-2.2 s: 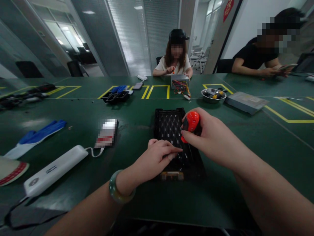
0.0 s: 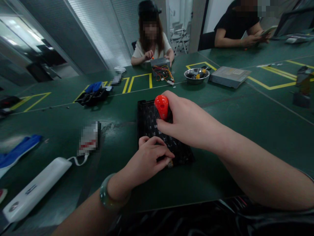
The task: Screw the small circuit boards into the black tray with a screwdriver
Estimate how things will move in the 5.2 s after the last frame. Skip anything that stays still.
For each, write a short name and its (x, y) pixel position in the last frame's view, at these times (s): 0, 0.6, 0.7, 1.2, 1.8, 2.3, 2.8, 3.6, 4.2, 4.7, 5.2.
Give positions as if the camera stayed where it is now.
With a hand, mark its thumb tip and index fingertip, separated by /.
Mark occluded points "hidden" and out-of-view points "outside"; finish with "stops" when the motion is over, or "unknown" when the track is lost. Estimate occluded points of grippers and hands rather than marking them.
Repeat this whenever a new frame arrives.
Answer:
red and black screwdriver: (162, 114) (164, 114) (168, 110) (167, 120) (167, 120) (167, 121) (167, 121) (166, 126) stops
right hand: (163, 119)/(163, 112) (165, 117)/(167, 111) (167, 113)/(171, 107) (164, 120)/(168, 115) (163, 121)/(171, 116) (162, 122)/(169, 117) (161, 124)/(167, 117) (146, 142)/(157, 126) (158, 137)/(160, 123) (159, 136)/(147, 115) (149, 135)/(157, 119)

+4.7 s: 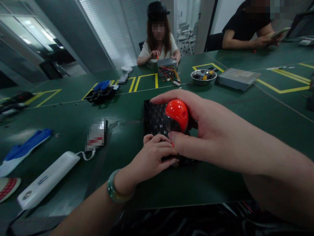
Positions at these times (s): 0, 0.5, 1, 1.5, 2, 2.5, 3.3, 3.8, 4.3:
red and black screwdriver: (177, 126) (179, 126) (178, 126) (175, 125) (176, 121) (179, 89) (162, 133) (161, 128) (159, 128)
left hand: (177, 160)/(178, 157) (176, 161)/(178, 157) (177, 159)/(178, 157) (176, 160)/(179, 156) (176, 159)/(178, 157) (178, 155)/(181, 149) (168, 144)/(168, 151) (160, 134)/(158, 147) unknown
right hand: (172, 135)/(161, 114) (163, 133)/(170, 118) (169, 132)/(168, 120) (158, 129)/(172, 110) (164, 118)/(168, 102) (173, 97)/(181, 75) (162, 135)/(158, 134) (167, 135)/(162, 139) (172, 113)/(169, 107)

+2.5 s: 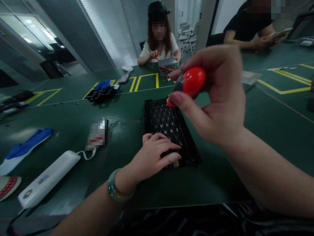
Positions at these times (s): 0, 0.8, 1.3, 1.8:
red and black screwdriver: (182, 88) (163, 133) (162, 128) (160, 128)
left hand: (179, 155)/(181, 149) (169, 144)/(168, 151) (160, 133)/(158, 147) unknown
right hand: (176, 96)/(183, 74) (162, 135)/(159, 134) (167, 135)/(162, 139) (173, 113)/(170, 107)

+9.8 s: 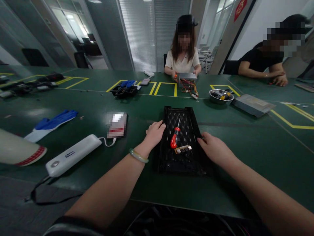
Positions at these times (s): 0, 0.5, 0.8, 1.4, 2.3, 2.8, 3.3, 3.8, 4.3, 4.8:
red and black screwdriver: (176, 133) (176, 133) (176, 133) (176, 133) (174, 129) (178, 141) (187, 136) (244, 124) (206, 134) (237, 125)
small green circuit board with connectors: (184, 149) (184, 149) (184, 149) (184, 149) (184, 149) (184, 149) (184, 149) (184, 149) (184, 149) (189, 140)
right hand: (199, 137)/(200, 138) (170, 168)/(170, 166) (176, 157)/(173, 156) (192, 161)/(190, 162) (195, 141)/(191, 127) (191, 145)/(184, 139) (192, 142)/(186, 126) (227, 126)/(223, 126) (198, 148)/(195, 151) (215, 133)/(211, 136)

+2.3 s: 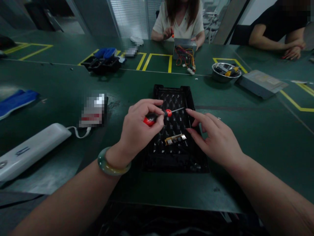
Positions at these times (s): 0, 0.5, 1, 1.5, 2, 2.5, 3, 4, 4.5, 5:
red and black screwdriver: (163, 115) (170, 130) (180, 124) (277, 109) (208, 123) (261, 110) (236, 105) (239, 136) (243, 116) (230, 117)
small green circuit board with connectors: (175, 139) (175, 139) (175, 139) (175, 139) (175, 139) (183, 128) (168, 107) (167, 122) (168, 118) (179, 141)
left hand: (159, 118)/(162, 115) (173, 131)/(170, 120) (172, 136)/(172, 112) (173, 126)/(179, 121) (178, 148)/(185, 144) (175, 139)/(183, 135) (158, 112)/(161, 103) (161, 113)/(170, 108) (158, 110)/(164, 106) (172, 142)/(181, 135)
right hand: (190, 130)/(187, 113) (185, 134)/(177, 127) (187, 132)/(180, 111) (245, 112)/(237, 112) (195, 145)/(190, 147) (223, 123)/(215, 127) (208, 117)/(208, 120) (204, 136)/(203, 136) (212, 124)/(210, 127) (203, 124)/(202, 128)

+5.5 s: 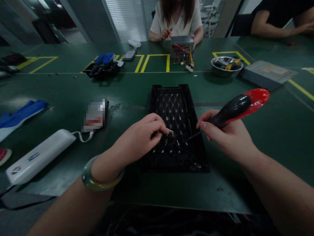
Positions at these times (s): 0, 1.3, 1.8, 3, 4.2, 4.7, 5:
small green circuit board with connectors: (166, 132) (170, 136) (175, 161) (173, 164) stops
left hand: (159, 134)/(167, 135) (167, 135)/(167, 136) (165, 157)/(167, 159) (167, 163)/(170, 164) (169, 163)/(171, 165) (167, 162)/(182, 151) (167, 162)/(181, 151)

